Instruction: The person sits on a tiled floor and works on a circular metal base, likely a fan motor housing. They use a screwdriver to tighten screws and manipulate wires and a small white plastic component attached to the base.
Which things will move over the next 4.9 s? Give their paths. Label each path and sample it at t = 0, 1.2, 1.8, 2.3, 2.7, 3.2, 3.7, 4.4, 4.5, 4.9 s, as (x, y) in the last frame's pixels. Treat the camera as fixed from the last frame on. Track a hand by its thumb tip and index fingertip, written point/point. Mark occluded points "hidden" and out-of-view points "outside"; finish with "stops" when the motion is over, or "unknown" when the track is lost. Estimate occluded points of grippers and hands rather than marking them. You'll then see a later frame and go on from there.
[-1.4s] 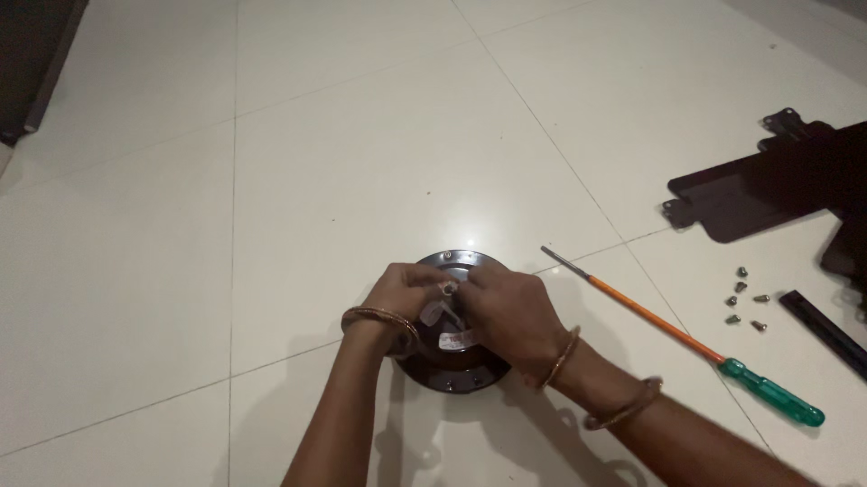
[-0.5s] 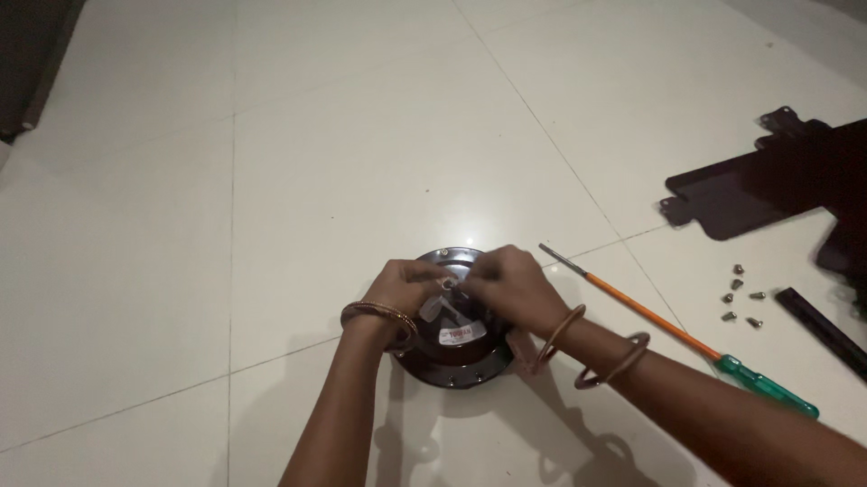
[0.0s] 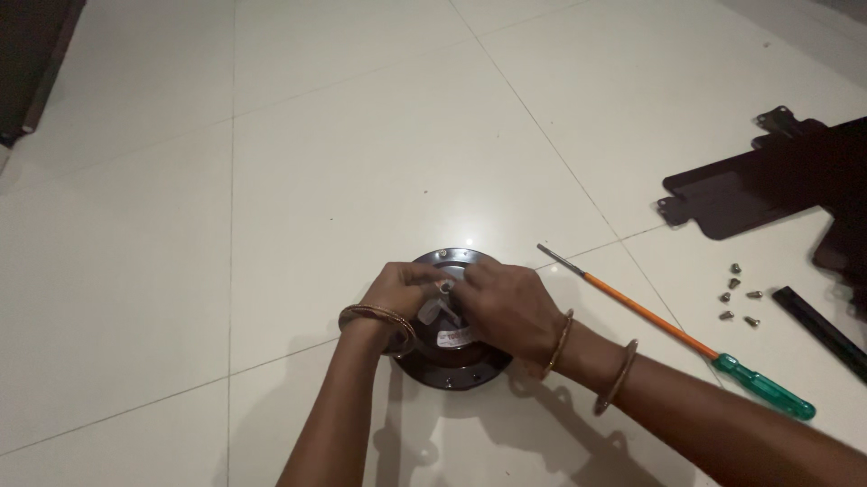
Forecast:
orange screwdriver with green handle: (676, 331) (668, 330) (656, 329) (663, 330) (645, 328) (660, 312) (665, 321) (657, 318) (658, 316) (656, 357)
right hand: (465, 308)/(462, 290) (594, 304)/(587, 294) (585, 323)/(564, 306) (581, 316)/(577, 319) (569, 307)/(561, 307) (580, 311)/(563, 295) (583, 313)/(571, 305) (580, 311)/(563, 297) (581, 312)/(564, 297) (559, 317)/(552, 319)

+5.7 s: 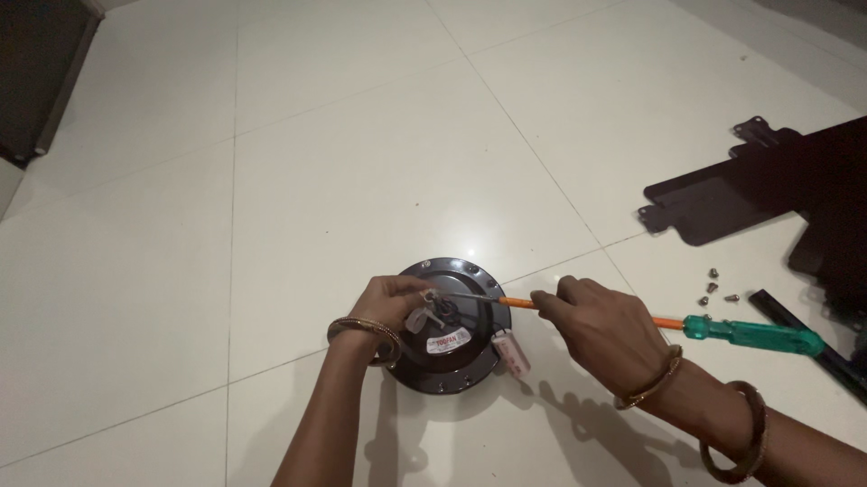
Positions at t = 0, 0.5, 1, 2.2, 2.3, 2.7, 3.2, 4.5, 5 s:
orange screwdriver with green handle: (631, 318) (637, 325) (637, 332) (611, 323) stops
right hand: (557, 317)/(542, 301) (561, 322)/(546, 307) (551, 314)/(550, 321) (449, 297)/(455, 294) (449, 297)/(454, 296) (449, 293)/(454, 297) (445, 297)/(454, 306) (440, 293)/(453, 300) (444, 291)/(454, 293)

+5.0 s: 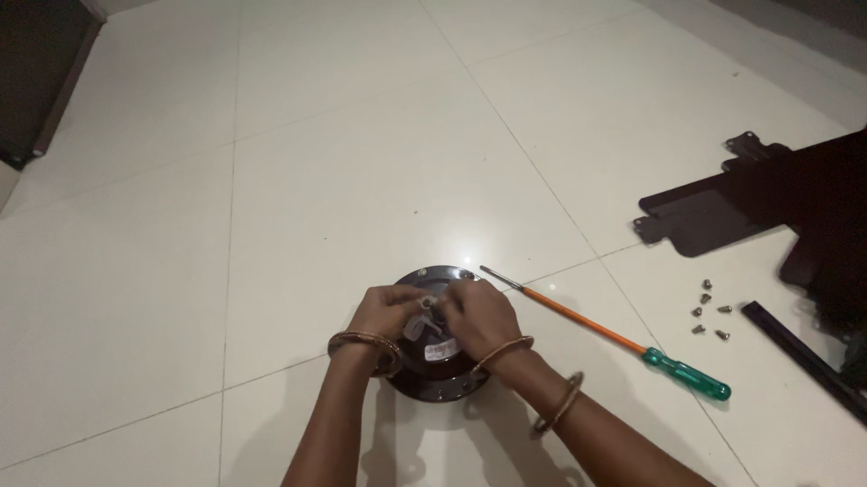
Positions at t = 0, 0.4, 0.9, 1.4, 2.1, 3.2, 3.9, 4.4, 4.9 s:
orange screwdriver with green handle: (604, 331) (602, 331) (611, 308) (617, 330) (622, 324) (620, 337) (607, 346) stops
pinkish-white cylindrical capacitor: (506, 362) (506, 362) (506, 362) (506, 362) (506, 362) (506, 362) hidden hidden (439, 381)
left hand: (426, 305)/(428, 299) (425, 304)/(430, 296) (425, 303)/(430, 300) (424, 304)/(429, 301) (422, 307)/(430, 301) (420, 301)/(423, 298) (409, 325)/(401, 316) (449, 320)/(443, 321) (432, 335)/(428, 332)
right hand: (442, 299)/(452, 301) (559, 302)/(565, 282) (584, 308)/(586, 303) (569, 330)/(556, 319) (569, 330)/(551, 314) (569, 322)/(573, 319) (485, 311)/(483, 293) (460, 337)/(444, 318) (468, 299)/(462, 294)

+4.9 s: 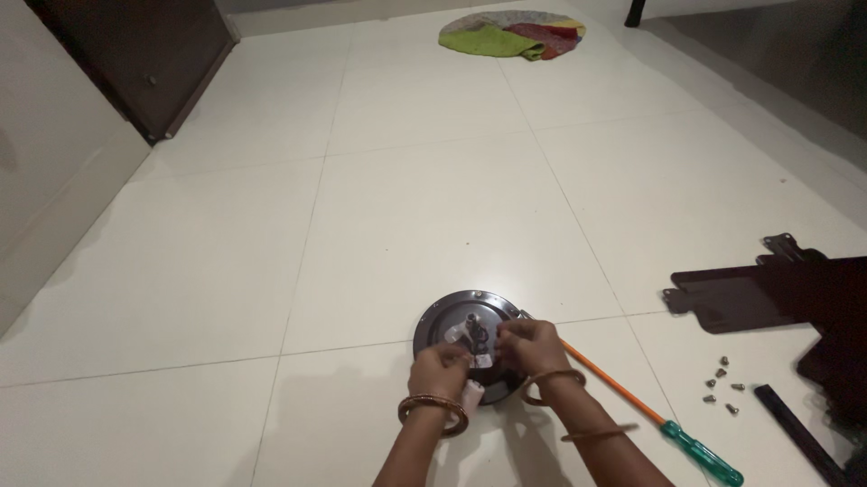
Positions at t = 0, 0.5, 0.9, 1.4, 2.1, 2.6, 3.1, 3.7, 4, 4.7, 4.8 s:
pinkish-white cylindrical capacitor: (470, 398) (446, 401) (440, 402) (436, 394) hidden hidden (465, 421) (526, 407) (529, 388) (515, 372) (514, 373)
left hand: (466, 358)/(462, 355) (450, 323)/(445, 346) (455, 322)/(449, 341) (461, 324)/(448, 338) (457, 320)/(446, 329) (470, 349)/(467, 340) (457, 354)/(463, 347) (475, 361)/(473, 344) (475, 353)/(472, 345) (475, 348)/(476, 350) (475, 341)/(480, 347)
right hand: (505, 333)/(499, 327) (494, 338)/(482, 326) (492, 340)/(483, 332) (483, 328)/(488, 340) (487, 333)/(488, 346) (490, 353)/(477, 355) (470, 390)/(460, 396) (524, 374)/(504, 385) (531, 363)/(510, 365) (525, 357)/(525, 348) (525, 359)/(525, 351)

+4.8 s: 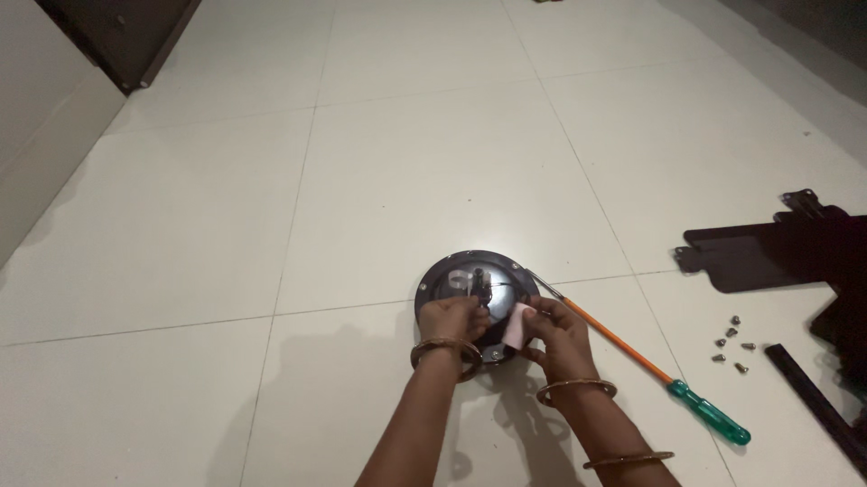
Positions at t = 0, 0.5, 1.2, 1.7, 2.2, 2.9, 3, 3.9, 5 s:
pinkish-white cylindrical capacitor: (518, 326) (473, 367) hidden hidden hidden hidden hidden hidden hidden
left hand: (475, 295)/(480, 301) (471, 299)/(477, 303) (462, 292)/(460, 290) (457, 289)/(460, 284) (468, 289)/(464, 280) stops
right hand: (527, 313)/(527, 305) (477, 355)/(484, 346) (494, 281)/(489, 289) (482, 299)/(481, 301) (482, 296)/(480, 298) (482, 296)/(482, 299) (479, 299)/(482, 306) (487, 303)/(486, 295) (480, 298)/(483, 295)

